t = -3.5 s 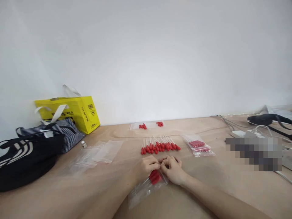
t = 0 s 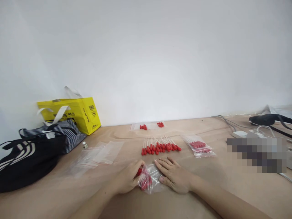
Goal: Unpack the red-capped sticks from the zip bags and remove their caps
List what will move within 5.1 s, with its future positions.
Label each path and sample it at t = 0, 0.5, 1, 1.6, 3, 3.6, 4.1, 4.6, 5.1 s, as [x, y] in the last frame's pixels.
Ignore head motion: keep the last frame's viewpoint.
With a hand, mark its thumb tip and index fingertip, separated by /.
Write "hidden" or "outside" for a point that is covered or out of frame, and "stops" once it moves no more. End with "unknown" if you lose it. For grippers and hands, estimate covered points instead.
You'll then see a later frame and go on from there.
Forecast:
clear zip bag: [152, 179] [151, 175] [149, 173] [149, 173] [151, 174] [153, 175] [150, 175] stops
bunch of red-capped sticks: [141, 171] [126, 164] [127, 164] [138, 144] [141, 149] stops
bunch of red-capped sticks: [148, 182] [148, 182] [148, 182] [148, 182] [148, 182] [148, 177] [141, 171] [125, 172] [127, 147]
left hand: [143, 175]/[145, 174] [128, 166]/[128, 166] [127, 168]/[126, 170] [140, 146]/[138, 151] [148, 179]/[150, 176] [148, 183]/[147, 179] [138, 175]/[140, 174] [123, 174]/[124, 174] [131, 147]/[129, 149]
right hand: [160, 181]/[153, 162] [161, 178]/[157, 161] [164, 189]/[153, 170] unknown

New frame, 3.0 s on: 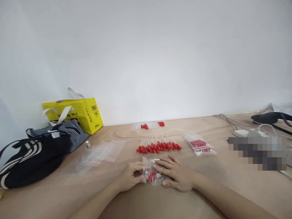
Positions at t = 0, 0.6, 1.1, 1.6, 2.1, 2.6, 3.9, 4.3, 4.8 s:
clear zip bag: [153, 172] [155, 173] [152, 173] [152, 171] [151, 172] [151, 172] [110, 146] [101, 153] [106, 157]
bunch of red-capped sticks: [152, 175] [149, 174] [143, 168] [127, 169] [129, 145] [138, 151] [140, 152] stops
red-capped stick: hidden hidden hidden hidden hidden hidden [126, 147] [126, 147] [133, 143]
left hand: [149, 176]/[152, 173] [150, 180]/[148, 176] [139, 172]/[141, 171] [125, 171]/[126, 171] [133, 145]/[131, 148] [139, 147]/[139, 151] [98, 152]/[98, 152] [122, 148]/[124, 145] [133, 145]/[132, 148]

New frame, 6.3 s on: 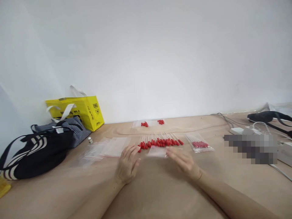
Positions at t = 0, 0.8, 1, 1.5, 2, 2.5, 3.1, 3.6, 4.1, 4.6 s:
clear zip bag: [159, 153] [157, 168] [157, 168] [153, 162] [156, 164] [161, 164] stops
left hand: [138, 159]/[140, 148] [149, 168]/[156, 168] [157, 182]/[155, 177] [159, 174]/[160, 178] [159, 180]/[157, 183] [158, 176]/[157, 177] [157, 175]/[159, 177] [157, 175]/[157, 179] stops
right hand: [176, 158]/[167, 152] [169, 172]/[163, 170] [166, 174]/[167, 176] [164, 180]/[162, 175] [160, 185]/[162, 181] [163, 177]/[168, 184] [166, 180]/[165, 185] [160, 187]/[163, 185] [166, 180]/[165, 185] [161, 178]/[164, 184]

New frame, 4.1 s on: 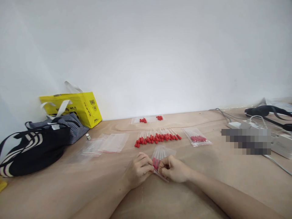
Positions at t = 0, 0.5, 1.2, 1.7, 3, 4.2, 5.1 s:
clear zip bag: [161, 157] [161, 157] [161, 157] [161, 158] [158, 164] [156, 163] [155, 160]
left hand: [154, 168]/[154, 172] [154, 169]/[154, 173] [154, 168]/[153, 172] [154, 167]/[152, 170] [150, 164]/[152, 167] [146, 161]/[149, 163] [147, 160]/[150, 157]
right hand: [164, 173]/[163, 178] [159, 172]/[162, 177] [162, 172]/[162, 177] [156, 171]/[162, 177] [158, 167]/[152, 170] [162, 156]/[156, 153] [163, 171]/[159, 148]

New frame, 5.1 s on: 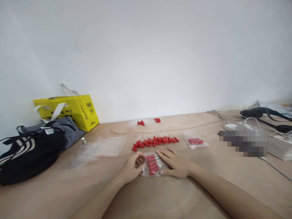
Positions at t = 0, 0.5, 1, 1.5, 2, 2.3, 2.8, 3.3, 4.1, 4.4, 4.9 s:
bunch of red-capped sticks: hidden hidden [147, 163] [141, 159] [139, 161] [137, 159] [114, 143] [129, 145] [132, 145] stops
left hand: [145, 164]/[148, 160] [153, 166]/[150, 162] [151, 167]/[150, 166] [142, 155]/[142, 158] [140, 161]/[144, 164] [140, 160]/[142, 160] [113, 143]/[115, 143] [131, 145]/[131, 146] [142, 164]/[145, 166] [153, 176]/[153, 169] [150, 171]/[155, 161]
right hand: [161, 176]/[156, 151] [161, 175]/[156, 151] [161, 177]/[156, 150] [160, 174]/[156, 150] [160, 169]/[156, 150] [160, 166]/[156, 151] unknown

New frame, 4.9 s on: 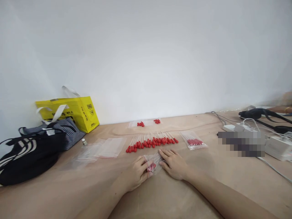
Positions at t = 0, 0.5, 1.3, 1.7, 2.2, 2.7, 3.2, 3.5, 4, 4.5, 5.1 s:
clear zip bag: [153, 163] [153, 162] [151, 162] [151, 162] [151, 162] [151, 162] [150, 163] [119, 137] [109, 148] stops
clear zip bag: [194, 141] [194, 141] [194, 141] [194, 141] [194, 141] [194, 141] [194, 141] [194, 141] [191, 138] [183, 149] [162, 176]
bunch of red-capped sticks: [151, 167] [149, 162] [118, 145] [131, 142] [130, 147] stops
left hand: [150, 172]/[155, 162] [148, 166]/[156, 161] [120, 146]/[120, 142] [132, 143]/[133, 140] [129, 141]/[130, 142] [129, 144]/[130, 143] [143, 159]/[145, 157] [113, 141]/[108, 137] [109, 146]/[99, 146] [116, 151]/[114, 146] [154, 181]/[157, 158]
right hand: [160, 163]/[158, 151] [160, 163]/[158, 151] [161, 163]/[160, 151] [161, 163]/[159, 152] [162, 163]/[159, 152] [162, 163]/[159, 152] [160, 167]/[157, 152] [163, 156]/[161, 144] [190, 140]/[198, 140] unknown

